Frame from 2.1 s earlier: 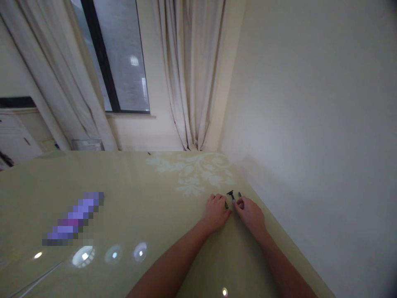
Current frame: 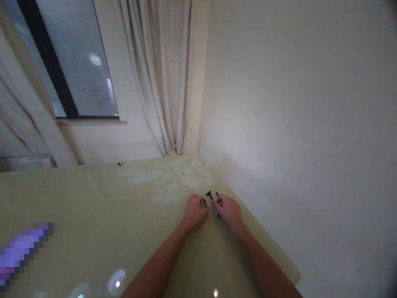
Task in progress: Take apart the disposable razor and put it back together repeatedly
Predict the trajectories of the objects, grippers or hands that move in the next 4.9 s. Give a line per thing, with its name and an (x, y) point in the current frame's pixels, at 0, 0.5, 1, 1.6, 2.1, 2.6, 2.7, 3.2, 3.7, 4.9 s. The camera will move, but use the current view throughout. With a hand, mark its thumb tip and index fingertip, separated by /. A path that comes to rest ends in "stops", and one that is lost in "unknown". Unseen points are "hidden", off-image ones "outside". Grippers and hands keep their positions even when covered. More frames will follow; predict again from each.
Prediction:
black and silver razor handle: (214, 206) (194, 200) (149, 213) (148, 211) stops
dark razor blade cartridge: (205, 204) (153, 206) (140, 210) stops
dark razor blade cartridge: (208, 193) (190, 190) (150, 197) (149, 198) stops
white toothbrush with dark bristles: (219, 197) (219, 197) (219, 197) (219, 197) (209, 206) (160, 209) (160, 208) (160, 210) (161, 207) (158, 207)
left hand: (205, 208)/(205, 201) (151, 211)/(154, 204) (138, 215)/(142, 207) (162, 210)/(152, 216) (154, 213)/(151, 219) (152, 214)/(148, 219) stops
right hand: (214, 201)/(217, 205) (197, 202)/(198, 204) (153, 209)/(155, 209) (227, 201)/(233, 205) (208, 206)/(209, 210) (159, 208)/(162, 210) (158, 209)/(163, 211) (162, 222)/(166, 223) (166, 213)/(168, 210) (175, 222)/(178, 223)

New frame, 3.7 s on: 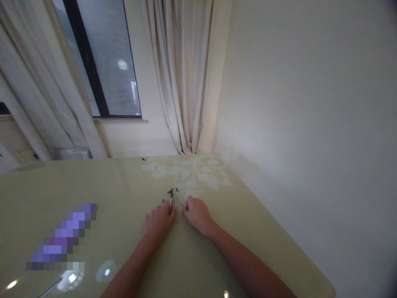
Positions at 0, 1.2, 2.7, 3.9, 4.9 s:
black and silver razor handle: (171, 203) (171, 203) (213, 213) (246, 189) (213, 201)
dark razor blade cartridge: (163, 201) (163, 201) (163, 201) (163, 201) (192, 199)
dark razor blade cartridge: (171, 190) (170, 191) (198, 204) hidden (231, 194)
white toothbrush with dark bristles: (183, 201) (187, 192) stops
left hand: (173, 206)/(169, 212) (172, 208)/(169, 213) (197, 211)/(196, 201) (229, 202)/(227, 193) (191, 204)/(192, 194)
right hand: (186, 208)/(187, 205) (196, 217)/(198, 218) (203, 205)/(203, 218) (247, 181)/(237, 194) (206, 201)/(202, 208)

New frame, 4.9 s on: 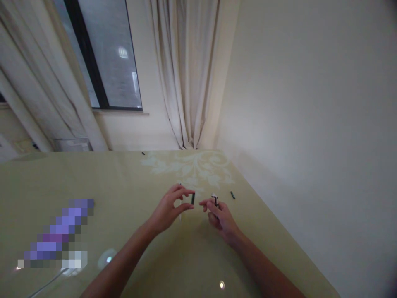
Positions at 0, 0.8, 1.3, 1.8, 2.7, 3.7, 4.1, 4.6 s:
black and silver razor handle: (216, 204) (224, 210) (221, 209) (217, 211) (217, 211) (218, 212) (212, 208) (220, 197)
dark razor blade cartridge: (193, 199) (210, 207) (203, 200) (201, 204) (202, 205) (202, 206) (197, 199) (206, 190)
left hand: (191, 203)/(193, 193) (208, 202)/(206, 212) (207, 207)/(206, 199) (205, 212)/(206, 197) (206, 214)/(207, 199) (204, 212)/(206, 199) (198, 205)/(198, 195) (187, 195)/(183, 200)
right hand: (207, 201)/(203, 207) (209, 209)/(209, 209) (214, 210)/(211, 202) (211, 210)/(205, 214) (210, 211)/(202, 214) (209, 211)/(204, 215) (206, 210)/(206, 207) (217, 195)/(215, 195)

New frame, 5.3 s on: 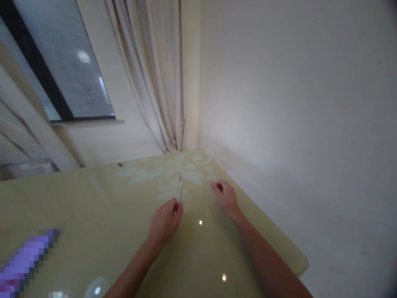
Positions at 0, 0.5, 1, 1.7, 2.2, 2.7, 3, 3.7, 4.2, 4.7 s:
black and silver razor handle: (215, 193) (224, 192) stops
dark razor blade cartridge: (206, 185) (218, 182) stops
dark razor blade cartridge: (215, 189) (215, 189) (201, 193) (195, 209) (179, 198) (178, 196) (176, 194) (172, 200) stops
white toothbrush with dark bristles: (181, 194) (233, 177) (212, 187) (200, 195) (194, 198) (188, 203) (184, 204) (182, 210) stops
left hand: (181, 204)/(178, 214) (216, 195)/(210, 186) (203, 195)/(200, 187) (196, 211)/(193, 201) (180, 203)/(180, 195) (180, 201)/(179, 193) (178, 199)/(178, 192) (175, 203)/(174, 196) stops
right hand: (211, 184)/(213, 190) (225, 173)/(224, 183) (202, 187)/(204, 195) (193, 205)/(196, 207) (196, 198)/(190, 208) (191, 202)/(186, 212) (188, 200)/(183, 210) (182, 201)/(192, 215) (180, 203)/(191, 217) (181, 205)/(181, 215)

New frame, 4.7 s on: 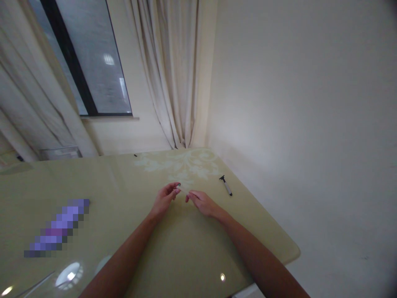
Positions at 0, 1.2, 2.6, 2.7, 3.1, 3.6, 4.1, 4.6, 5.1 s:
black and silver razor handle: (227, 187) (227, 187) (225, 184) (223, 184) (216, 187) (216, 187) (216, 187) (214, 185) (174, 188)
dark razor blade cartridge: (221, 177) (221, 177) (221, 177) (218, 178) (211, 178) (211, 178) (211, 178) (208, 179) (171, 180)
dark razor blade cartridge: (179, 187) (179, 187) (203, 187) (203, 186) (205, 184) (206, 185) (205, 185) (161, 189) (161, 189)
white toothbrush with dark bristles: (188, 193) (190, 191) (229, 178) (227, 178) (221, 179) (226, 180) (183, 187) stops
left hand: (181, 189)/(181, 185) (181, 189)/(181, 185) (205, 192)/(201, 186) (204, 189)/(202, 185) (206, 188)/(204, 184) (206, 189)/(204, 184) (205, 188)/(204, 185) (162, 192)/(162, 188) (160, 192)/(161, 189)
right hand: (188, 192)/(187, 201) (190, 190)/(186, 197) (226, 185)/(227, 187) (223, 185)/(224, 186) (221, 180)/(220, 185) (227, 182)/(227, 186) (223, 181)/(221, 182) (214, 186)/(213, 187) (174, 189)/(173, 188)

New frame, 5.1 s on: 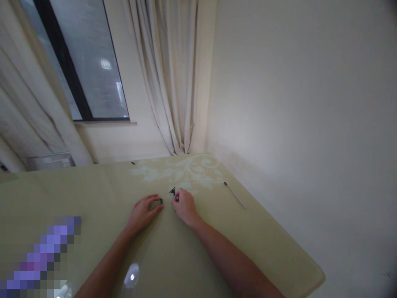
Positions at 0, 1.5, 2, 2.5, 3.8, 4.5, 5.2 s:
black and silver razor handle: (176, 199) (173, 202) (201, 202) (201, 211) (231, 188) (220, 194) (209, 203)
dark razor blade cartridge: (172, 190) (171, 190) (202, 185) (194, 198) (215, 194) (216, 192) (218, 190)
dark razor blade cartridge: (161, 201) hidden (160, 201) (160, 201) (160, 201) (160, 201) (197, 206)
left hand: (161, 205)/(161, 200) (171, 202)/(166, 211) (200, 210)/(198, 214) (195, 203)/(195, 197) (215, 197)/(213, 192) (165, 204)/(163, 195) (198, 212)/(199, 201)
right hand: (176, 200)/(174, 199) (203, 205)/(204, 204) (204, 195)/(197, 201) (199, 205)/(196, 213) (235, 179)/(228, 192) (220, 183)/(215, 197) (200, 205)/(197, 207)

